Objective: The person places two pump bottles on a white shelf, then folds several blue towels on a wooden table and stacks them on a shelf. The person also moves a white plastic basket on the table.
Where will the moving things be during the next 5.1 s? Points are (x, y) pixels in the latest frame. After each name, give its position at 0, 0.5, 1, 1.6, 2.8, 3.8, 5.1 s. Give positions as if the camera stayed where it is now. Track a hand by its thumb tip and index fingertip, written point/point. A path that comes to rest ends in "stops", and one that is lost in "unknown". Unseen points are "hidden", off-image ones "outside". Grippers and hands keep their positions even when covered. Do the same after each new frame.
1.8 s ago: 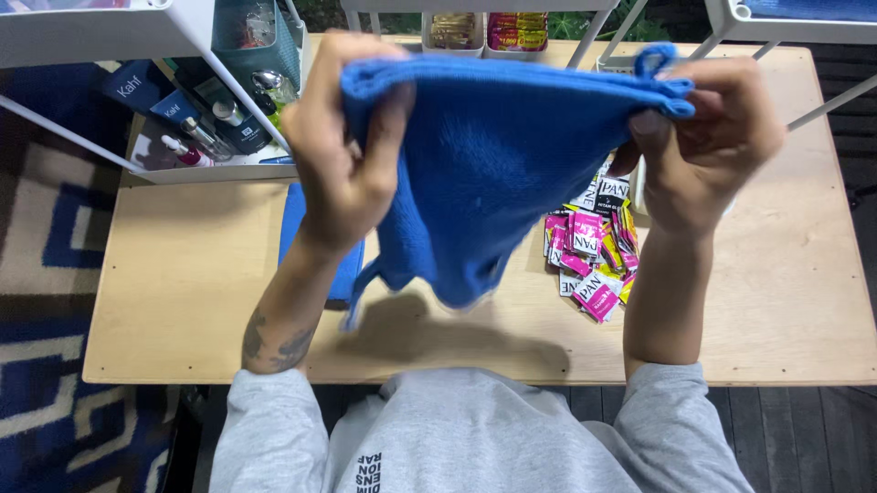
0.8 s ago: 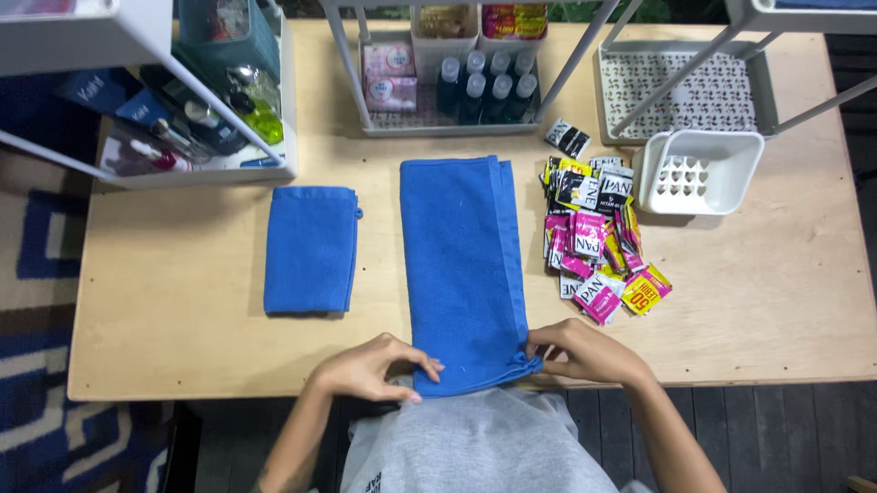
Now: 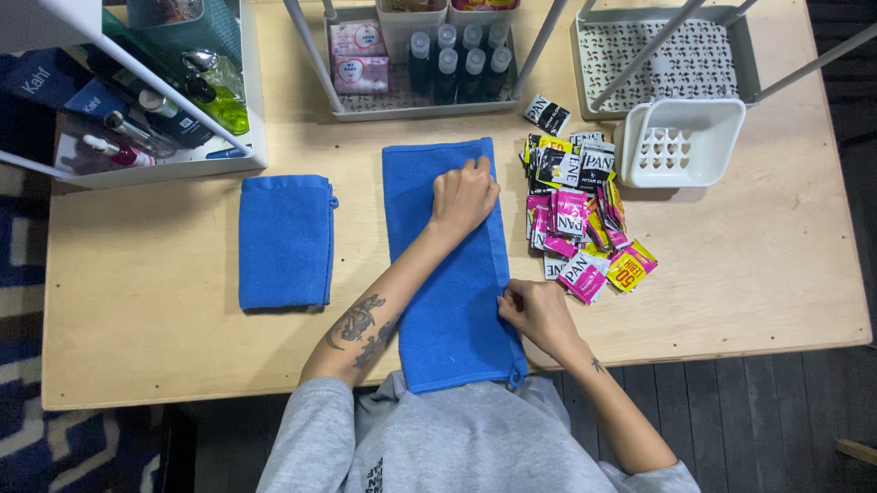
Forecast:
blue towel with white label: (449, 267) (441, 265) (437, 263) (434, 232) (427, 177) (433, 236) (441, 239)
left hand: (492, 180)/(479, 172) (450, 309)/(461, 269) (397, 388)/(422, 310) (392, 293)/(371, 253) (397, 177)/(369, 164) (389, 276)/(395, 245) (411, 266)/(418, 255)
right hand: (498, 301)/(511, 304) (525, 389)/(476, 340) (512, 322)/(497, 310) (484, 261)/(500, 222) (463, 135)/(481, 117) (479, 285)/(473, 249) (489, 271)/(491, 260)

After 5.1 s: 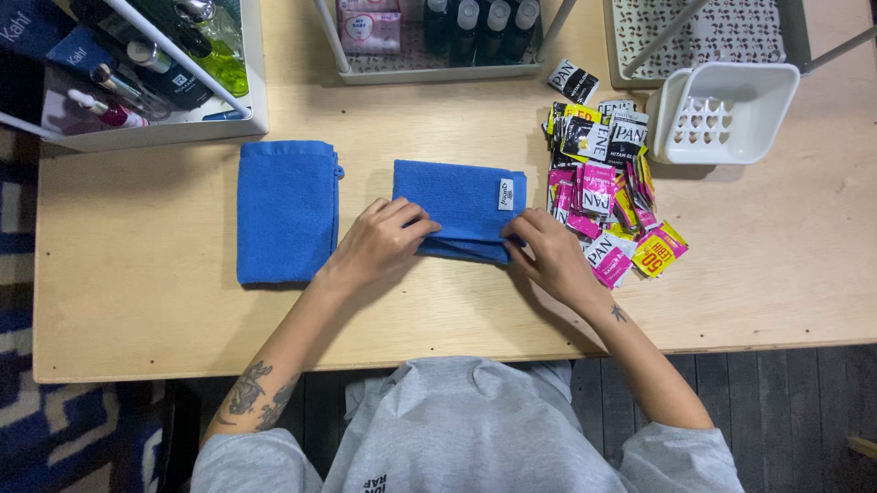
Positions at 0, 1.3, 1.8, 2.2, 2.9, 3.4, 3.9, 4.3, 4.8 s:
blue towel with white label: (459, 210) (454, 225) (352, 187) (299, 199) (359, 199) (696, 101) (836, 2) outside (749, 12)
folded blue towel: (286, 211) (286, 211) (286, 211) (309, 239) (348, 289) (631, 199) (793, 77) (781, 28) (735, 46)
left hand: (426, 238)/(434, 226) (467, 215)/(470, 181) (326, 191)/(291, 135) (273, 188)/(201, 151) (309, 188)/(338, 168) (602, 121)/(632, 97) outside/(816, 3) outside outside
right hand: (508, 245)/(511, 233) (517, 266)/(516, 250) (389, 200)/(410, 139) (314, 197)/(334, 147) (384, 174)/(382, 163) (796, 115)/(770, 90) outside outside outside/(839, 1)

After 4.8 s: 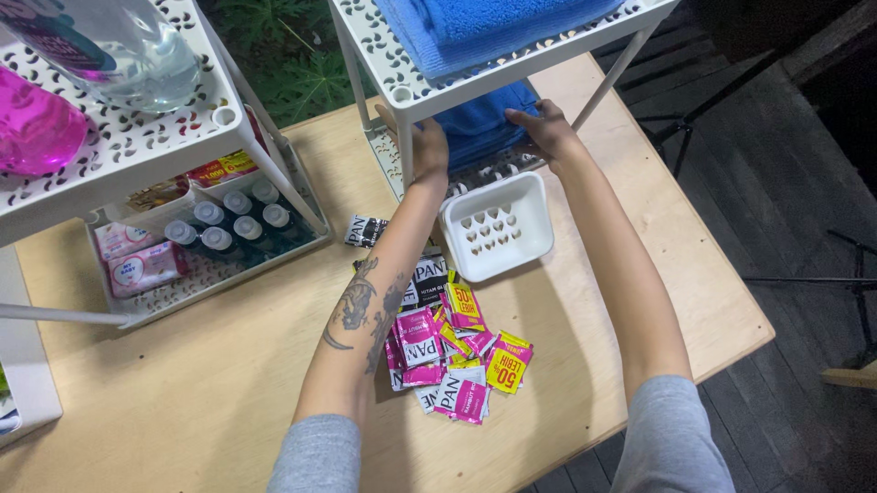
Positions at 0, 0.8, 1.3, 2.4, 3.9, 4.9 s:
blue towel with white label: (480, 123) (459, 139) stops
white plastic basket: (499, 226) (499, 226) (502, 225) (271, 340) (255, 350) (255, 360)
white plastic basket: hidden hidden hidden (264, 356) (121, 430) (129, 432)
left hand: (420, 104)/(377, 98) (490, 159)/(464, 121) (462, 227)/(436, 198) (205, 377)/(186, 348) (61, 443)/(51, 430) (213, 465)/(228, 445)
right hand: (508, 115)/(526, 107) (535, 151)/(541, 133) (529, 212)/(528, 203) (282, 331)/(306, 318) (263, 415)/(253, 398) (390, 399)/(371, 379)

